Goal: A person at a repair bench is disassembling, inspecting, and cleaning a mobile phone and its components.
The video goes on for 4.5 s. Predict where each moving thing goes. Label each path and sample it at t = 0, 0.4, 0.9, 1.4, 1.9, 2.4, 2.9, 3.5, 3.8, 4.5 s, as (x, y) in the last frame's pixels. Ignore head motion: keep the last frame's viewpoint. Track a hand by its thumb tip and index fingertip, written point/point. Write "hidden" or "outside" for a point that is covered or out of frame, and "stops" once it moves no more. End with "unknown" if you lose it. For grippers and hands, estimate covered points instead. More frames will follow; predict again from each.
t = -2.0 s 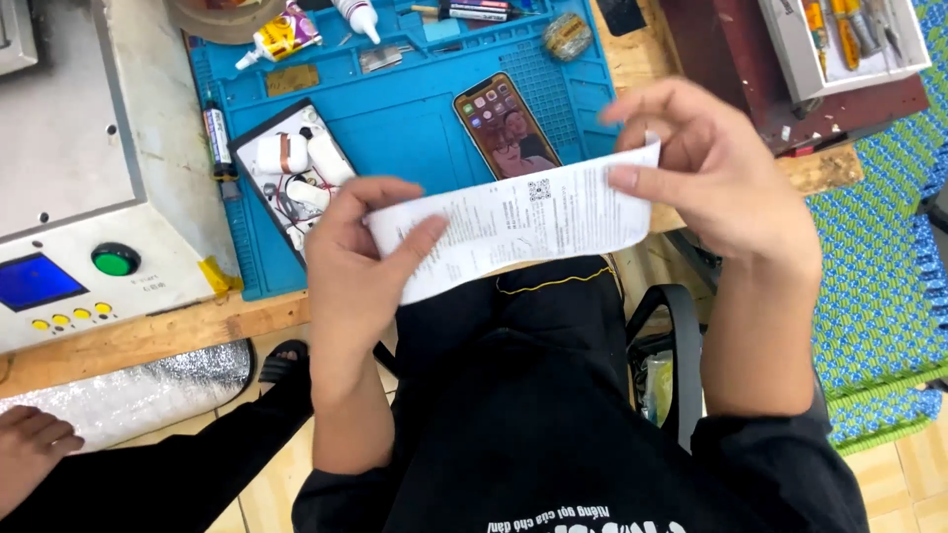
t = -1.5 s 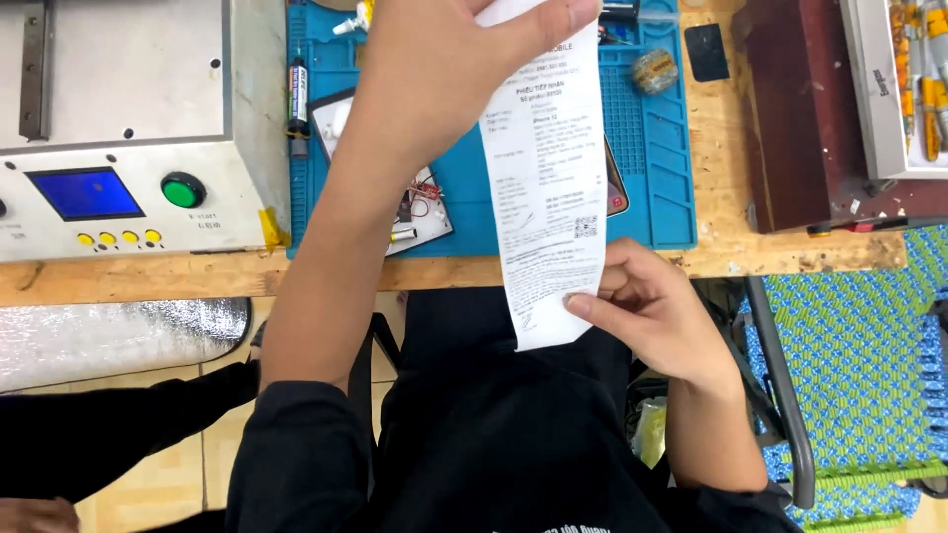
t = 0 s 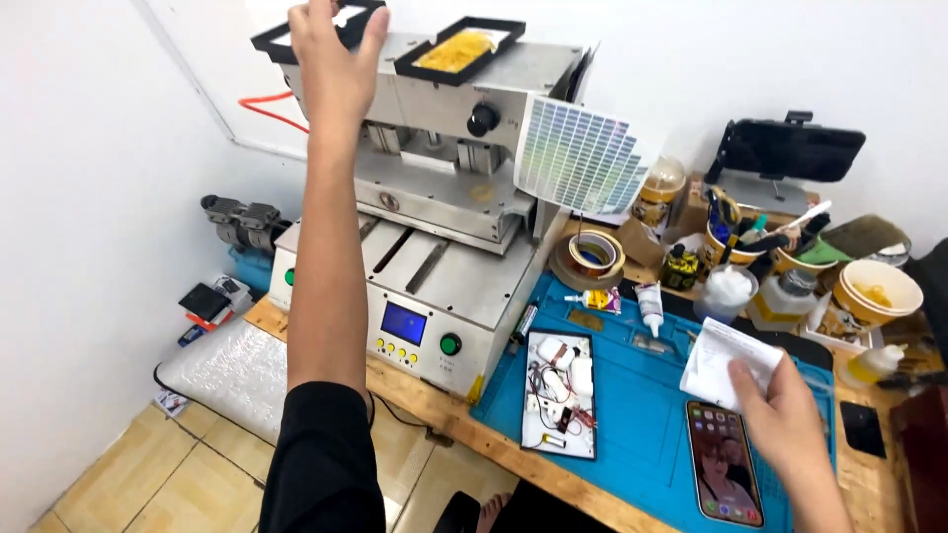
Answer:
white paper receipt: (730, 366) (751, 371) (724, 382) (694, 471) (860, 520) (885, 501) (885, 501) (885, 501) (885, 501) outside
smartphone with lit screen: (724, 462) (724, 462) (724, 462) (724, 462) (724, 462) (734, 446) (768, 443) (697, 430) (685, 434) (685, 434)
black tray with white lining: (318, 30) (322, 29) (332, 24) (402, 139) (485, 278) (653, 413) (665, 447) (690, 425) (685, 434) (685, 434)
left hand: (379, 13)/outside (276, 2)/outside (324, 51)/(268, 6) (325, 81)/(257, 27) (514, 468)/(489, 432) (698, 522)/(661, 505) outside/(693, 532) (677, 504)/(681, 504) (679, 505)/(691, 504) outside
right hand: (736, 364)/(739, 357) (757, 368)/(767, 364) (731, 373)/(750, 401) (702, 482)/(684, 464) (858, 513)/(884, 457) (703, 483)/(764, 439) (749, 470)/(810, 458) (663, 453)/(714, 442) (804, 495)/(820, 479) outside

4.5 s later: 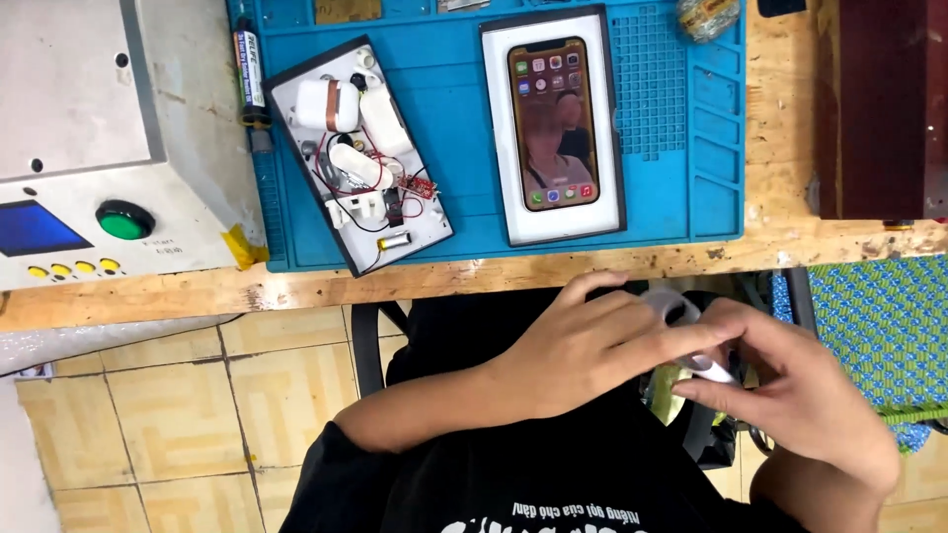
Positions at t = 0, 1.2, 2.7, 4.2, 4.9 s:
white paper receipt: (684, 332) (631, 324) (596, 296) outside outside
left hand: (663, 353)/(711, 337) (620, 369)/(627, 341) (618, 299)/(607, 240) outside outside
right hand: (682, 391)/(691, 354) (667, 374)/(633, 328) (598, 324)/(595, 275) outside outside

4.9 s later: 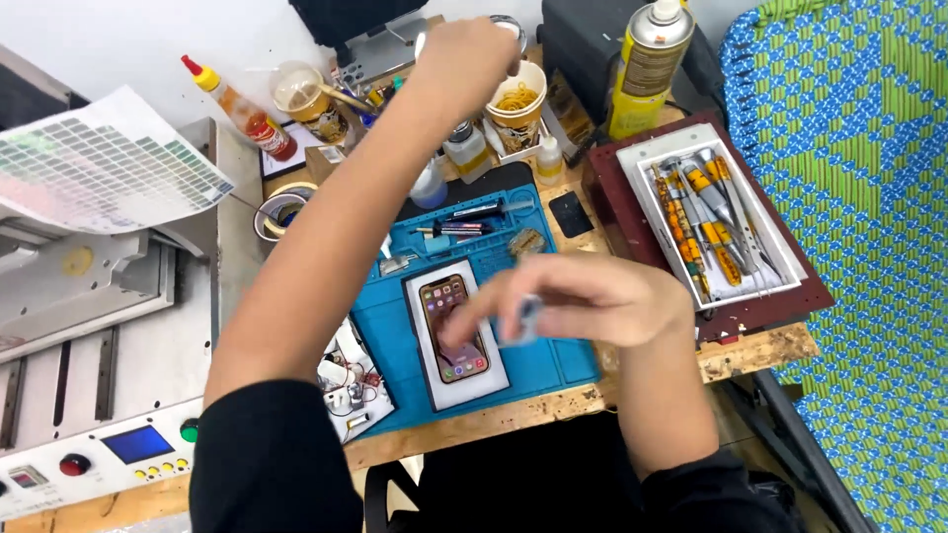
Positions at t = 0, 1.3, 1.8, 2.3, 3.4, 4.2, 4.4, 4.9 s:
white paper receipt: (526, 317) (456, 337) (459, 326) (451, 244) (516, 401) (506, 412) (508, 410) (526, 442)
yellow rubber band: hidden hidden hidden hidden (437, 378) (435, 385) (431, 392) (478, 423)
left hand: (493, 68)/(504, 67) (514, 69)/(519, 75) unknown
right hand: (521, 329)/(505, 339) (448, 355)/(452, 350) (450, 347)/(447, 334) (437, 252)/(438, 240) (541, 411)/(524, 363) (520, 405)/(500, 395) (518, 417)/(507, 413) (528, 460)/(520, 440)

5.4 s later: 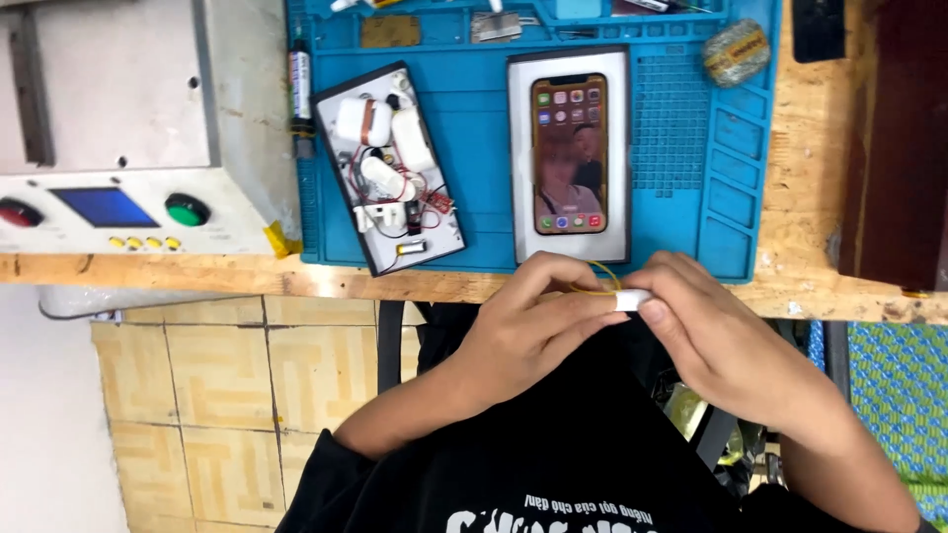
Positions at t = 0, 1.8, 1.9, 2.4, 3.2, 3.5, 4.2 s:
white paper receipt: (628, 301) (694, 397) (660, 306) (716, 301) (726, 246) (749, 250) (694, 281)
yellow rubber band: (600, 278) (643, 341) (660, 333) (724, 304) (713, 260) (709, 312) hidden
left hand: (611, 322)/(617, 299) (623, 315)/(629, 322) (656, 328)/(667, 323) (682, 293)/(679, 290) (692, 324)/(680, 306) (710, 384)/(686, 364) (693, 351)/(724, 311)
right hand: (641, 308)/(621, 303) (728, 365)/(714, 348) (695, 288)/(707, 265) (710, 281)/(749, 274) (767, 243)/(710, 230) (780, 245)/(739, 250) (693, 289)/(738, 275)

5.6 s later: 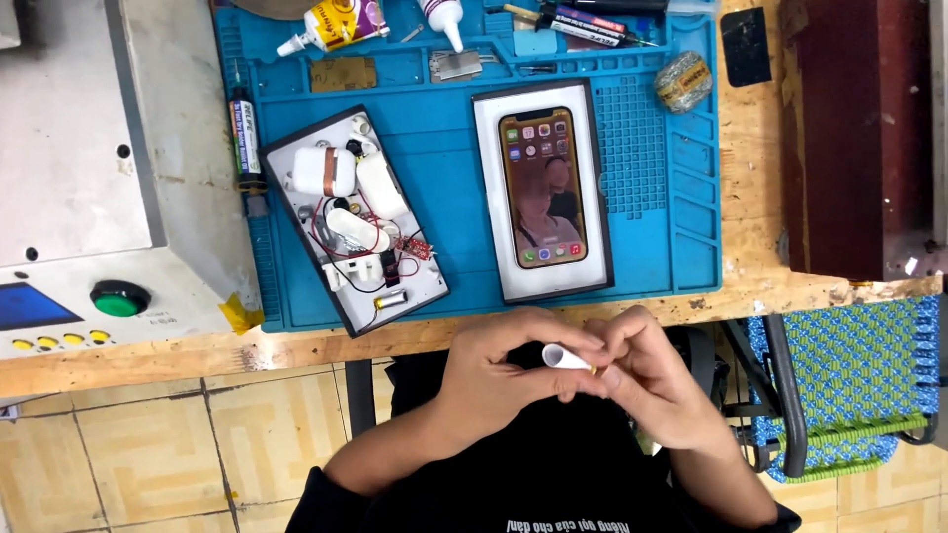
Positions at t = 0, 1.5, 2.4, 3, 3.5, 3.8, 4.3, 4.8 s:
white paper receipt: (570, 360) (571, 125) (528, 141) (528, 141) (472, 152) (475, 126) (379, 49) (473, 33)
smartphone with lit screen: (542, 187) (542, 187) (545, 183) (670, 214) (598, 208) (551, 228) (542, 243) (561, 223)
black tray with white lining: (542, 191) (542, 191) (542, 191) (484, 185) (458, 198) (490, 143) (409, 64) (433, 24)
yellow rubber band: (594, 372) (572, 133) (529, 141) (529, 141) (473, 152) (474, 122) (380, 49) (473, 33)
left hand: (600, 398)/(604, 363) (534, 325)/(553, 309) (513, 300)/(520, 310) (458, 293)/(475, 287) (424, 318)/(452, 308) (463, 277)/(493, 272) (529, 122)/(545, 126) (514, 138)/(577, 88)
right hand: (603, 377)/(612, 366) (578, 133)/(598, 101) (516, 238)/(572, 166) (634, 279)/(712, 223) (571, 265)/(631, 226) (537, 288)/(586, 238) (519, 270)/(575, 233) (536, 263)/(584, 222)

